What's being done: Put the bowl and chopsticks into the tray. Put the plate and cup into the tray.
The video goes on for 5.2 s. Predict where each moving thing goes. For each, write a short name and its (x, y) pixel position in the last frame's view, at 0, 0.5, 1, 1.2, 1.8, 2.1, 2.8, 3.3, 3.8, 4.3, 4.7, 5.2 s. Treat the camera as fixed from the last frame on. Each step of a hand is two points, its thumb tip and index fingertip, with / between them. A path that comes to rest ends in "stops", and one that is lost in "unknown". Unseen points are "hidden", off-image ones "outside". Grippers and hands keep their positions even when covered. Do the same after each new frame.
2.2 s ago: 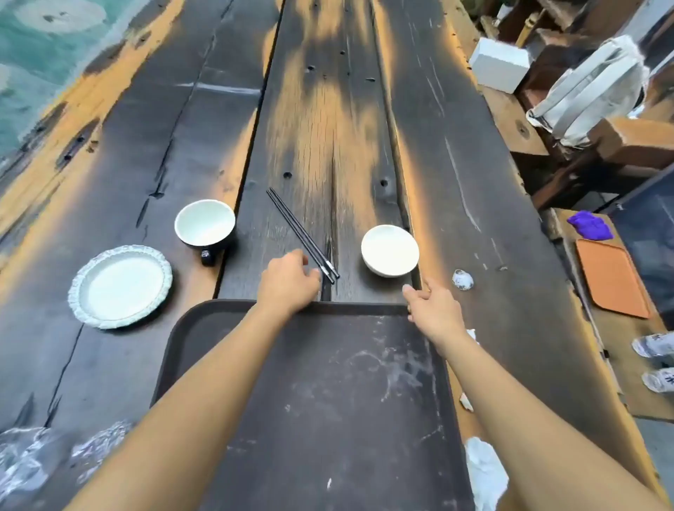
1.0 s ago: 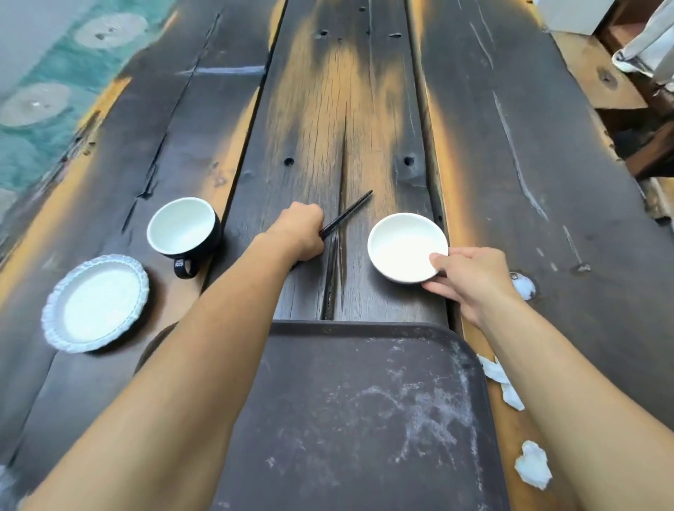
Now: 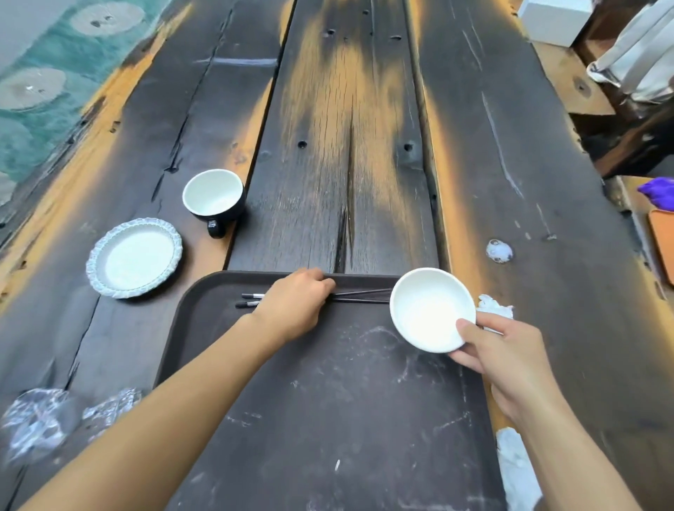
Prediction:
white bowl: (432, 310) (425, 326) (431, 320) (431, 317) stops
small plate with patterned rim: (134, 257) (134, 257) (134, 257) (134, 257) (134, 257) (134, 257) (134, 257) (134, 257) (144, 252) (148, 251) (169, 281) (224, 356)
black cup with white interior: (214, 196) (214, 196) (214, 196) (214, 196) (214, 196) (214, 196) (214, 196) (214, 196) (211, 190) (227, 198) (245, 223) (241, 312)
left hand: (319, 295)/(323, 289) (315, 309)/(326, 291) (316, 287)/(320, 286) (312, 292)/(316, 291) (314, 292)/(309, 292) (310, 300)/(308, 290) (126, 326)/(128, 299) (95, 282)/(80, 288) (113, 273)/(112, 279) (115, 272)/(116, 273) (130, 304)/(124, 302) (182, 377)/(188, 374)
right hand: (458, 323)/(459, 315) (452, 336)/(453, 325) (459, 329)/(458, 318) (462, 323)/(458, 314) (459, 323)/(457, 314) (463, 320)/(463, 318) (291, 278)/(283, 275) (191, 215)/(229, 212) (220, 205)/(223, 214) (245, 226)/(242, 221) (264, 256)/(262, 253) (258, 348)/(257, 338)

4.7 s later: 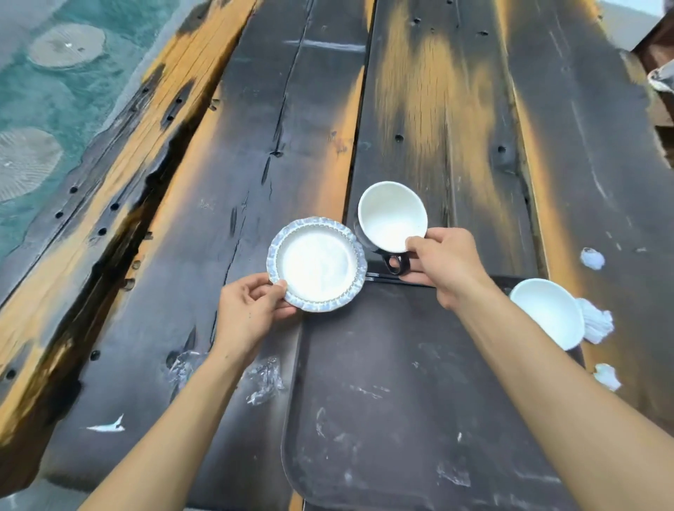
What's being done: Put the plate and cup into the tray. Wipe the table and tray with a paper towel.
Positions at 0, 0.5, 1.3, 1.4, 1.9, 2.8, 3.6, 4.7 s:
small plate with patterned rim: (317, 264) (357, 335) stops
black cup with white interior: (392, 218) (396, 299) (356, 325) stops
large crumpled white paper towel: (624, 460) (624, 460) (624, 460) (624, 460) (624, 460) (624, 460) (647, 428) (584, 326)
crumpled white paper towel: (595, 320) (595, 320) (595, 320) (595, 320) (595, 320) (595, 320) (595, 320) (580, 322)
small white paper wad: (607, 376) (607, 376) (607, 376) (607, 376) (607, 376) (607, 376) (607, 376) (580, 329)
left hand: (284, 283)/(278, 281) (326, 351)/(322, 348) (315, 358)/(313, 357) (314, 357)/(312, 355) (314, 357)/(313, 355) (393, 425)/(392, 417) (495, 389)/(477, 352) (491, 388)/(476, 350)
right hand: (410, 250)/(404, 246) (412, 331)/(409, 323) (362, 352)/(379, 343) (361, 350)/(377, 343) (362, 348)/(376, 343) (499, 391)/(489, 375) (654, 423)/(642, 395) (583, 342)/(582, 325)

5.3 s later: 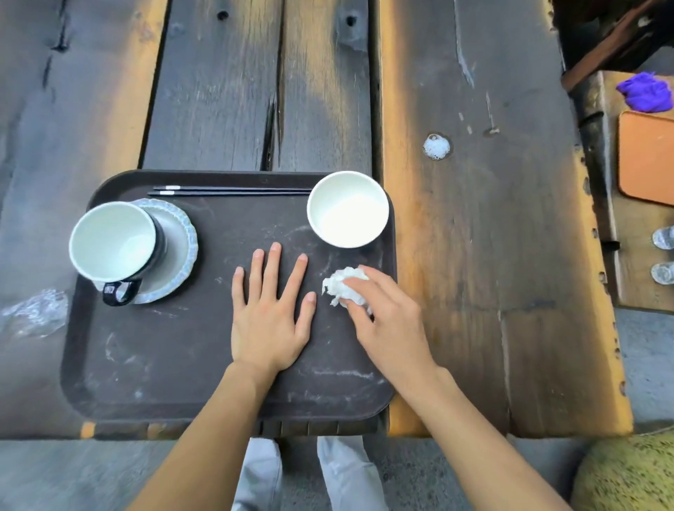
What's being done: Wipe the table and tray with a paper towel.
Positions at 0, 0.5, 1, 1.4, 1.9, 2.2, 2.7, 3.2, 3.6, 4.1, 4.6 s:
large crumpled white paper towel: (345, 286) (341, 304) (333, 311) stops
crumpled white paper towel: (343, 286) (339, 302) (357, 302) stops
small white paper wad: (347, 288) (342, 306) hidden hidden hidden hidden hidden hidden hidden hidden hidden
large clear plastic wrapper: outside outside outside outside outside outside outside (137, 341) (136, 344) (132, 340) (132, 340)
small clear plastic wrapper: (37, 313) (37, 313) (37, 313) (37, 313) (39, 315) outside outside (124, 346) (111, 349) (99, 352) (99, 352)
left hand: (305, 294)/(297, 258) (308, 296)/(297, 259) (229, 360)/(231, 326) outside/(0, 340) outside outside outside (118, 345)/(104, 349) (93, 348)/(92, 337) (27, 353)/(42, 327) (188, 330)/(208, 294)
right hand: (354, 302)/(351, 282) (341, 326)/(344, 297) (308, 328)/(314, 304) (74, 358)/(98, 332) (24, 344)/(28, 317) outside outside (207, 347)/(231, 301) (208, 350)/(241, 300) (213, 354)/(239, 301) (339, 328)/(354, 303)

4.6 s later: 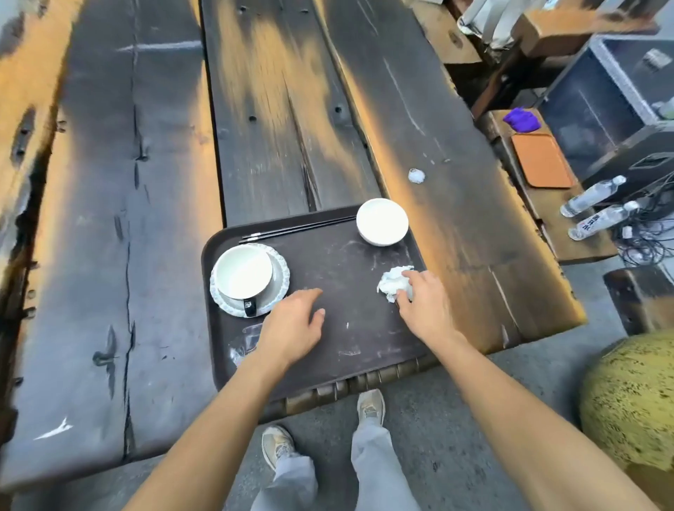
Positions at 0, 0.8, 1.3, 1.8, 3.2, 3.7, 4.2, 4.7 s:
large crumpled white paper towel: (396, 282) (418, 266) (442, 179) (452, 160) (410, 183) (436, 171) (430, 157) (426, 163)
left hand: (321, 309)/(320, 289) (356, 282)/(345, 262) (361, 176)/(351, 162) (394, 168)/(391, 148) (387, 168)/(385, 148) stops
right hand: (404, 293)/(407, 277) (423, 265)/(423, 257) (450, 180)/(445, 168) (462, 160)/(455, 153) (433, 201)/(418, 185) (451, 184)/(438, 170) (442, 167)/(430, 164) (438, 171)/(429, 164)

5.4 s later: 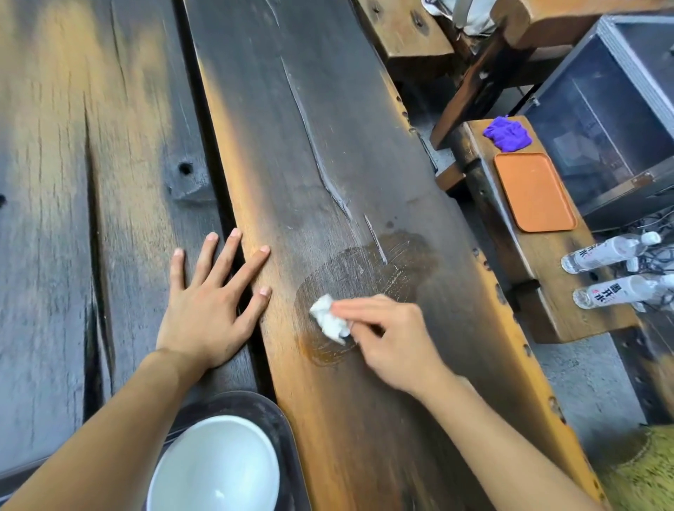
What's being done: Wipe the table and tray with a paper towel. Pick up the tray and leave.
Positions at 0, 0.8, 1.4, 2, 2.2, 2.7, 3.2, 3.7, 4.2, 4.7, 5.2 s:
dark brown serving tray: (158, 485) (158, 485) (158, 485) (158, 485) (158, 485) (158, 485) (158, 485) (158, 485) outside outside outside
white bowl: (214, 474) (214, 474) (214, 474) (214, 474) (214, 474) (214, 474) (214, 474) (214, 474) (232, 462) (211, 482) outside
pair of black chopsticks: outside outside outside outside outside outside outside outside (81, 447) (64, 476) outside
large crumpled white paper towel: (331, 318) (398, 282) (337, 266) (366, 460) outside outside outside outside outside outside outside
left hand: (264, 289)/(263, 249) (263, 288)/(262, 248) (262, 290)/(262, 250) (138, 406)/(148, 362) outside/(96, 496) outside outside outside outside outside unknown
right hand: (357, 322)/(335, 310) (417, 297)/(404, 282) (360, 273)/(342, 267) (372, 476)/(358, 459) outside outside outside outside outside outside outside

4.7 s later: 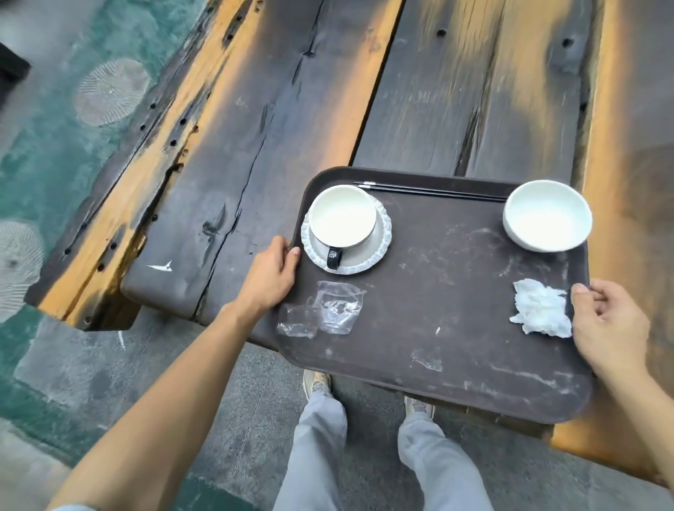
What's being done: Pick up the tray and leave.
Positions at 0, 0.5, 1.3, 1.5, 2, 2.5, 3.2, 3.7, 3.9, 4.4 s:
dark brown serving tray: (440, 287) (343, 319) (51, 392) outside outside outside outside outside outside outside
white bowl: (547, 216) (410, 203) outside outside outside outside outside outside outside outside
pair of black chopsticks: (430, 192) (269, 230) outside outside outside outside outside outside outside outside
small plate with patterned rim: (347, 233) (230, 308) outside outside outside outside outside outside outside outside
black cup with white interior: (342, 217) (199, 294) outside outside outside outside outside outside outside outside
large crumpled white paper towel: (541, 308) (448, 300) outside outside outside outside outside outside outside outside
crumpled white paper towel: (540, 308) (450, 298) outside outside outside outside outside outside outside outside
large clear plastic wrapper: (339, 307) (246, 399) outside outside outside outside outside outside outside outside
small clear plastic wrapper: (298, 320) (214, 434) outside outside outside outside outside outside outside outside
left hand: (295, 248)/(288, 259) (169, 349)/(174, 362) outside outside outside outside outside outside outside outside
right hand: (582, 286)/(581, 288) (476, 257)/(476, 259) (20, 269)/(33, 271) outside outside outside outside outside outside outside

